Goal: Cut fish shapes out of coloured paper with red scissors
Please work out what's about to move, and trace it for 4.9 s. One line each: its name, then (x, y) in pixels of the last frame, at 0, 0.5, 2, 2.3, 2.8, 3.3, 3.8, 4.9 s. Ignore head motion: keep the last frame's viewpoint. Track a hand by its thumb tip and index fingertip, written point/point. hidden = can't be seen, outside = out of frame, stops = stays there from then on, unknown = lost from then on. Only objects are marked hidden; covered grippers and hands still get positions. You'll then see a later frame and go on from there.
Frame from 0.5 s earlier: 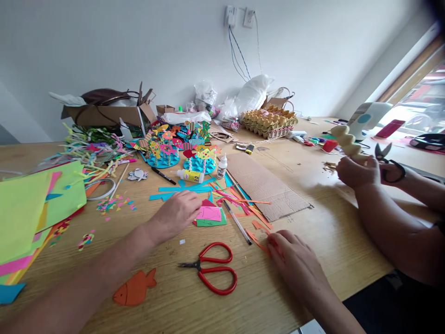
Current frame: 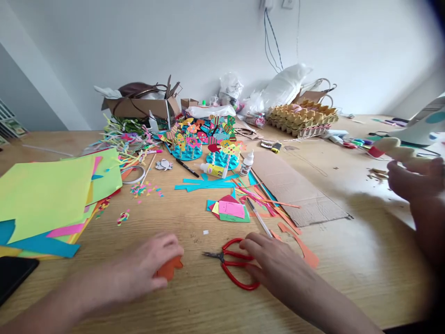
red scissors: (233, 262) (235, 244) (250, 190) (246, 193) (240, 199) (239, 202) (244, 199) (255, 196)
orange paper fish: (168, 268) (174, 239) hidden hidden hidden hidden hidden hidden
pink paper with fish outline: (232, 209) (232, 209) (234, 208) (235, 208) (232, 207) (229, 208) (234, 207) (221, 201)
left hand: (165, 269)/(182, 263) (165, 246)/(178, 251) (226, 211)/(228, 206) (233, 212)/(231, 202) (231, 211)/(232, 201) (226, 212)/(229, 203) (227, 210)/(226, 211) (201, 198)/(205, 181)
right hand: (255, 261)/(245, 262) (248, 247)/(238, 249) (244, 195)/(244, 193) (243, 197)/(244, 197) (241, 205)/(243, 204) (240, 207)/(241, 206) (243, 203)/(246, 204) (238, 198)/(241, 199)

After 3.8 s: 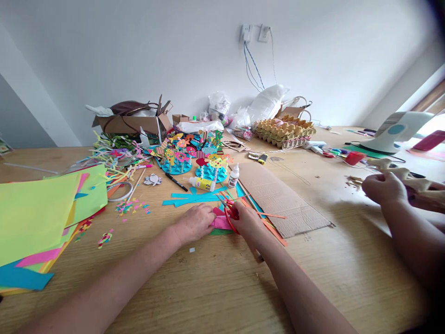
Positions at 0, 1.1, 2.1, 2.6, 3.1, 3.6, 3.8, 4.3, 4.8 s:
red scissors: (230, 212) (235, 210) (199, 215) (189, 239) (184, 262) stops
pink paper with fish outline: (221, 221) (204, 217) (166, 222) (142, 218) (142, 222) stops
left hand: (214, 225)/(214, 225) (185, 214)/(190, 196) (171, 224)/(171, 231) (159, 220)/(158, 233) (161, 222)/(163, 241) (164, 225)/(167, 240) stops
right hand: (230, 217)/(232, 217) (220, 213)/(224, 213) (181, 217)/(194, 214) (172, 227)/(182, 242) (163, 251)/(176, 271) (162, 253)/(174, 272) (162, 253)/(174, 271) (162, 254)/(174, 273) (165, 251)/(176, 272)

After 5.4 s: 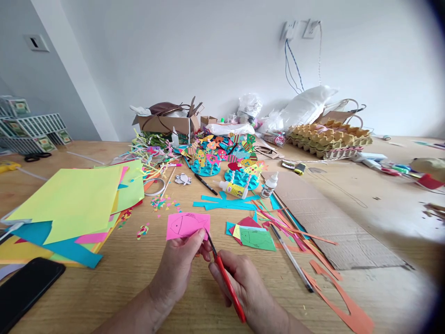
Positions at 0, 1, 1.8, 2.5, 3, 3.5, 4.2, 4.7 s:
red scissors: (225, 275) (225, 272) (225, 272) (226, 270) (233, 268) (235, 268) (231, 273) (232, 274)
pink paper with fish outline: (188, 225) (190, 224) (190, 224) (191, 225) (204, 228) (207, 240) (203, 248) (203, 249)
left hand: (205, 231)/(209, 241) (204, 227)/(207, 240) (206, 229)/(207, 242) (197, 219)/(196, 224) (207, 226)/(203, 216) (215, 232)/(219, 227) (213, 230)/(212, 241) (212, 230)/(208, 242)
right hand: (205, 258)/(220, 283) (210, 258)/(220, 279) (208, 260)/(219, 280) (209, 260)/(223, 279) (220, 250)/(221, 273) (220, 250)/(223, 276) (215, 256)/(222, 283) (215, 256)/(221, 285)

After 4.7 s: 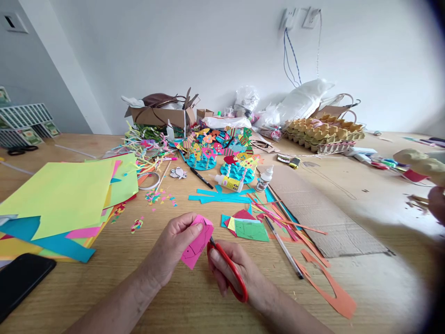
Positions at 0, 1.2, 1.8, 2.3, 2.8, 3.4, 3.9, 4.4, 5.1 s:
red scissors: (225, 264) (224, 264) (223, 263) (223, 264) (221, 265) (225, 256) (235, 230) (229, 240) (237, 234)
pink paper with fish outline: (197, 241) (197, 242) (196, 243) (197, 246) (196, 246) (195, 243) (204, 262) (205, 267) (199, 225)
left hand: (206, 223)/(203, 235) (205, 224)/(206, 235) (206, 223)/(204, 237) (209, 226)/(201, 240) (209, 228)/(204, 241) (205, 224)/(201, 234) (215, 255)/(211, 256) (212, 263)/(212, 251) (213, 231)/(211, 242)
right hand: (209, 248)/(215, 275) (207, 250)/(216, 271) (205, 249)/(216, 271) (204, 249)/(213, 269) (202, 252)/(213, 272) (213, 237)/(214, 263) (216, 240)/(224, 233) (214, 256)/(224, 245) (219, 234)/(227, 233)

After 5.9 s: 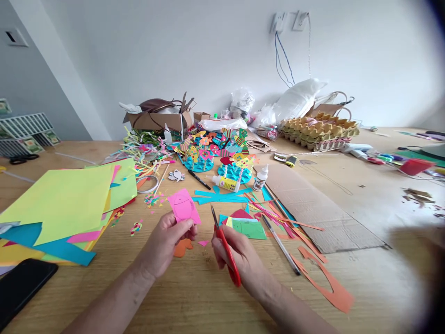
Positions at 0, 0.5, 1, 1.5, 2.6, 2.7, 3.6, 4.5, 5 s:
red scissors: (225, 248) (219, 260) stops
right hand: (212, 238)/(220, 252) (204, 251)/(216, 269) stops

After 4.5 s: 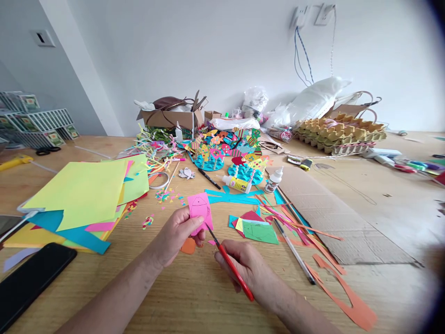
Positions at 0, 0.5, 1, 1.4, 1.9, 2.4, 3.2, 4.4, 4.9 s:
pink paper with fish outline: (200, 211) (200, 212) (201, 213) (202, 212) (200, 213) (205, 219) (207, 219) (206, 226) (206, 226)
left hand: (206, 218)/(205, 228) (207, 217)/(206, 227) (205, 217)/(203, 229) (206, 216)/(200, 229) (205, 214)/(204, 214) (210, 219)/(209, 219) (213, 219)/(215, 218) (215, 221)/(213, 229) (215, 220)/(216, 225)
right hand: (215, 252)/(228, 271) (216, 253)/(230, 271) (215, 251)/(229, 270) (214, 252)/(229, 269) (214, 251)/(229, 268) (216, 243)/(221, 266) (221, 241)/(223, 263) (217, 245)/(223, 267) (217, 244)/(224, 268)

